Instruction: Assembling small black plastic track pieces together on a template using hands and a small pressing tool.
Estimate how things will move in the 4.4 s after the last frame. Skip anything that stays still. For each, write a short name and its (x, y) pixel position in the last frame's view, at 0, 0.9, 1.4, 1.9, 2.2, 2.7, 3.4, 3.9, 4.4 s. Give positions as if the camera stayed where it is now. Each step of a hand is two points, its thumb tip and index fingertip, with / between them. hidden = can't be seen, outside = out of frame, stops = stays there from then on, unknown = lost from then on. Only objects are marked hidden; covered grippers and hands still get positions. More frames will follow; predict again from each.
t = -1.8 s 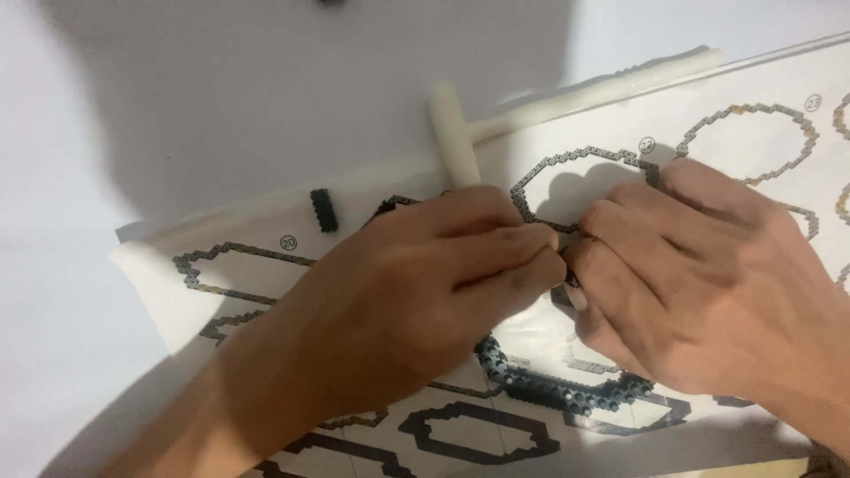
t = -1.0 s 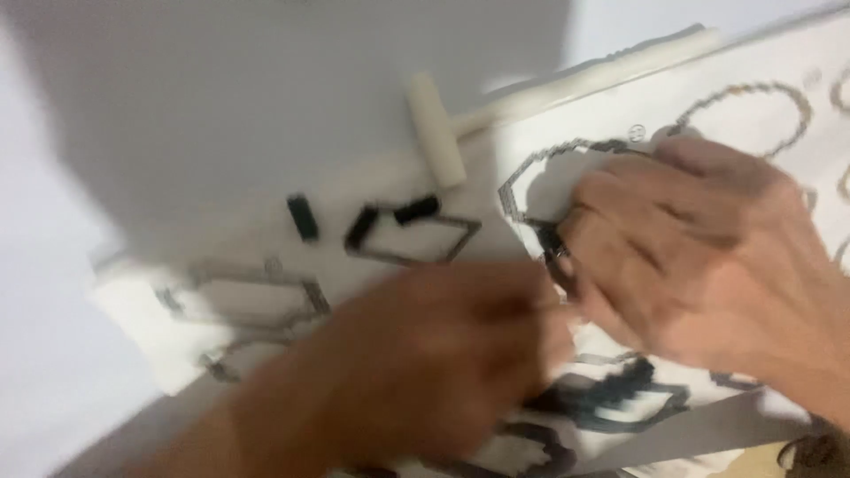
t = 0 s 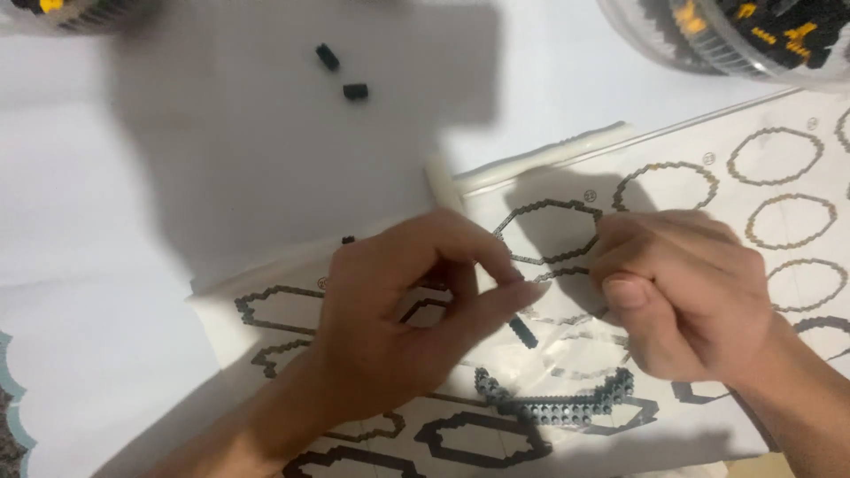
small black block: (523, 332) (523, 332) (523, 332) (523, 332) (523, 332) (523, 332) (523, 332) (517, 323) (526, 299)
left hand: (528, 284)/(515, 281) (528, 315)/(537, 286) (548, 336)/(576, 314) (509, 281)/(570, 277) (501, 272)/(565, 255) (510, 303)/(481, 278) (448, 236)/(451, 254) (228, 186)/(297, 152) (143, 153)/(222, 123)
right hand: (624, 273)/(612, 291) (609, 299)/(603, 337) (592, 318)/(596, 349) (652, 291)/(624, 319) (690, 295)/(644, 294) (689, 269)/(657, 261) (541, 316)/(537, 294) (505, 360)/(532, 321) (533, 331)/(546, 321)

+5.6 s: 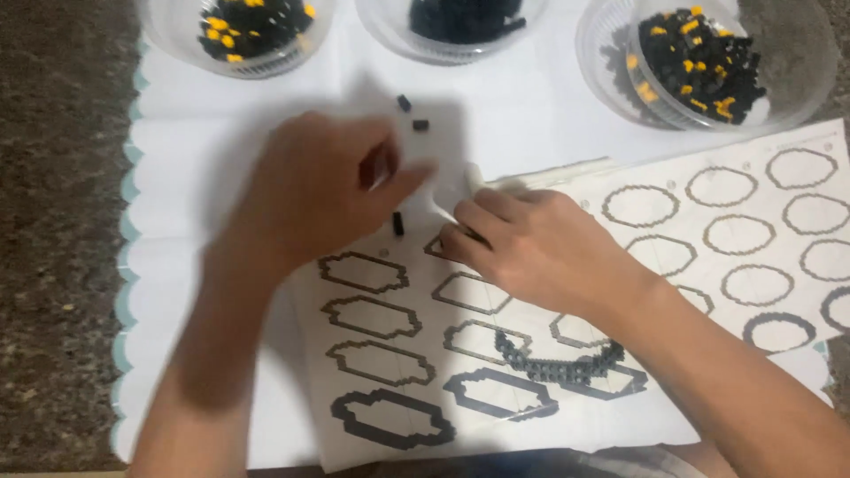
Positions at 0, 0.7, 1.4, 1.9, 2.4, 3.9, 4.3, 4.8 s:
curved black block assembly: (559, 369) (559, 369) (571, 365) (582, 358) (570, 361) (587, 366) (578, 347) (568, 329)
small black block: (397, 223) (390, 136) (406, 137) stops
small black block: hidden (478, 242) (551, 171) (534, 176) (526, 176) (503, 186) (501, 183) (499, 179)
left hand: (430, 187)/(364, 205) (398, 133)/(362, 152) (526, 363)/(512, 326) (540, 332)/(533, 323) (530, 342)/(543, 312) (553, 321)/(554, 328) (549, 332)/(552, 307) (525, 316)/(509, 306)
right hand: (462, 228)/(458, 233) (493, 222)/(505, 234) (546, 155)/(576, 163) (545, 157)/(575, 170) (545, 149)/(568, 168) (521, 169)/(522, 176) stops

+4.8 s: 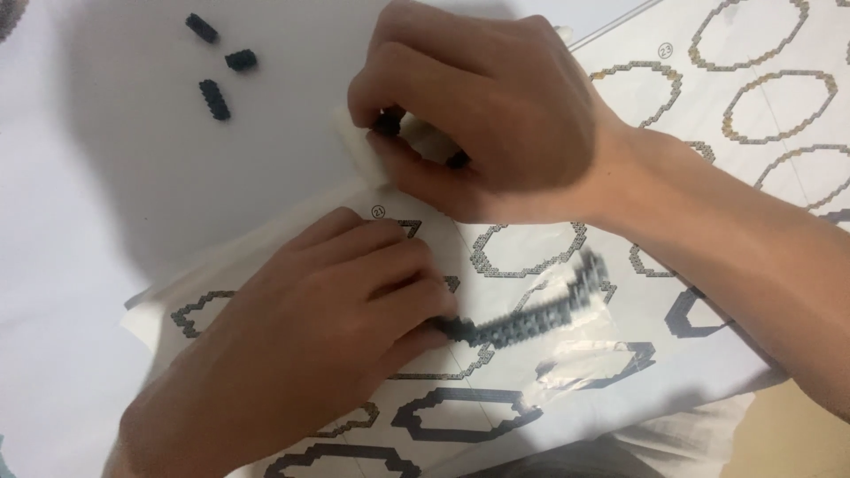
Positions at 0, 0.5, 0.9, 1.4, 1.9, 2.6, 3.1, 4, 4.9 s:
curved black block assembly: (527, 323) (547, 315) (536, 302) (544, 270) (552, 277) (548, 281) (534, 299) (415, 269) (409, 302)
small black block: (386, 122) (390, 119) (393, 113) (391, 110) (388, 97) (383, 89) (381, 81) (377, 1) (471, 186)
left hand: (458, 331)/(433, 322) (466, 350)/(469, 347) (450, 270)/(471, 254) (468, 275)/(466, 224) (477, 267)/(490, 234) (427, 215)/(491, 229) (490, 274)/(486, 225) (410, 217)/(438, 164) (437, 252)/(460, 213)
right hand: (396, 101)/(387, 128) (397, 103)/(391, 124) (391, 94)/(399, 122) (404, 104)/(395, 116) (380, 86)/(393, 98) (375, 79)/(372, 88) (385, 79)/(379, 88) (412, 42)/(399, 27) (504, 181)/(470, 164)

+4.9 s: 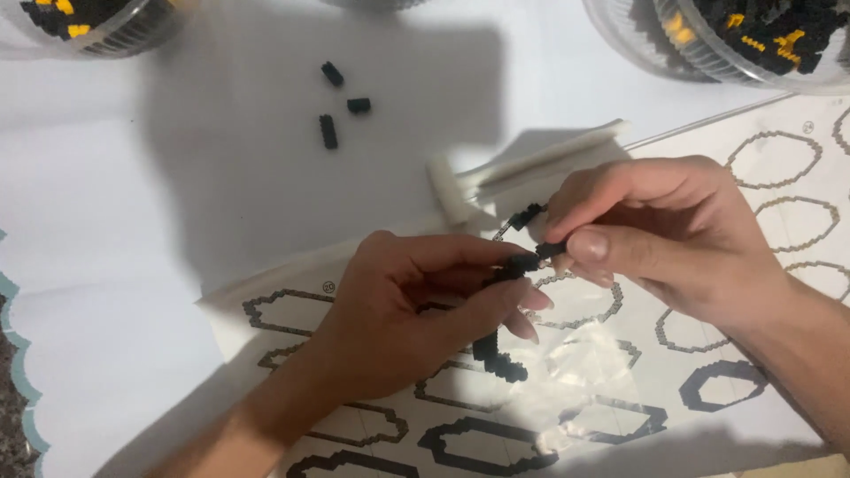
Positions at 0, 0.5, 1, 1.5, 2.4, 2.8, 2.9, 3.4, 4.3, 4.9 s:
curved black block assembly: (486, 335) (479, 344) (478, 347) (479, 350) (474, 350) (472, 355) (472, 355) (472, 352) (468, 315) (456, 323)
small black block: (551, 248) (560, 254) (548, 258) (540, 263) (533, 264) (527, 265) (525, 262) (526, 261) (515, 226) hidden
small black block: (526, 215) (526, 215) (526, 215) (526, 215) (526, 215) (526, 215) (526, 215) (526, 215) (560, 207) (553, 232)
left hand: (522, 298)/(538, 268) (515, 299)/(537, 268) (516, 297)/(542, 275) (518, 303)/(548, 279) (522, 304)/(549, 288) (518, 303)/(548, 285) (518, 308)/(547, 285) (522, 309)/(547, 281) (496, 256)/(519, 226) (497, 257)/(522, 243)
right hand: (578, 250)/(556, 231) (574, 263)/(552, 261) (565, 259)/(542, 261) (557, 261)/(542, 276) (548, 264)/(536, 280) (545, 271)/(526, 278) (542, 271)/(527, 273) (543, 276)/(530, 274) (560, 228)/(565, 202) (566, 233)/(558, 221)

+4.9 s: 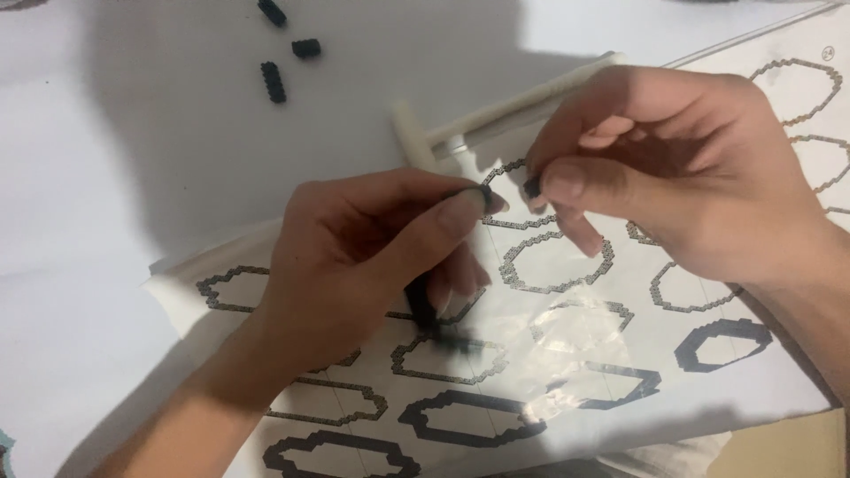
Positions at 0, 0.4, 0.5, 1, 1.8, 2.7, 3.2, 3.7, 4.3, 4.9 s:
curved black block assembly: (420, 295) (441, 300) (442, 296) (423, 298) (414, 306) (417, 317) (493, 311) (495, 300) (489, 295) (489, 295)
small white plastic mallet: (486, 114) (486, 114) (486, 114) (486, 114) (486, 114) (486, 114) (509, 104) (557, 97) (695, 215) (612, 173)
small black block: (534, 187) (531, 216) (526, 213) (513, 210) (505, 200) (493, 203) hidden hidden hidden hidden
left hand: (462, 216)/(494, 200) (458, 205)/(496, 192) (461, 206)/(499, 199) (456, 201)/(509, 203) (455, 211)/(505, 208) (469, 220)/(507, 231) (544, 316)/(450, 288) (530, 309)/(415, 280) (531, 310)/(395, 281) (531, 310)/(403, 273)
right hand: (546, 186)/(536, 172) (552, 213)/(527, 192) (546, 217)/(523, 188) (543, 219)/(528, 199) (532, 209)/(536, 195) (521, 217)/(511, 216) (579, 119)/(595, 70) (656, 82)/(708, 122) (724, 78)/(744, 152) (725, 68)/(726, 137)

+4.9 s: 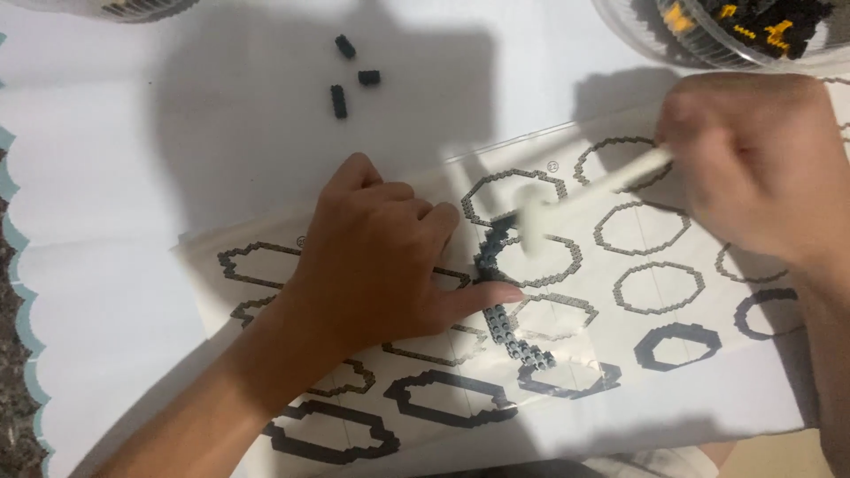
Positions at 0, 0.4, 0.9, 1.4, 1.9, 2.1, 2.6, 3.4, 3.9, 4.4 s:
curved black block assembly: (489, 281) (489, 281) (489, 281) (489, 281) (489, 281) (489, 281) (477, 275) (494, 304) stops
small white plastic mallet: (598, 193) (567, 210) (627, 213) (558, 216) (594, 204) (602, 206) (584, 183) (615, 264) (614, 262) (614, 283)
left hand: (524, 301)/(414, 264) (523, 301)/(406, 267) (523, 303)/(411, 263) (520, 300)/(411, 263) (519, 302)/(413, 261) (520, 299)/(413, 263) (505, 281)/(399, 246) (524, 321)/(410, 283) (525, 317)/(413, 281) (525, 314)/(419, 277)
right hand: (687, 113)/(690, 169) (624, 132)/(634, 175) (655, 115)/(676, 187) (620, 114)/(636, 176) (655, 103)/(640, 159) (662, 103)/(651, 158) (664, 126)/(658, 167) (684, 325)/(696, 317) (672, 336)/(685, 321) (648, 347)/(659, 338)

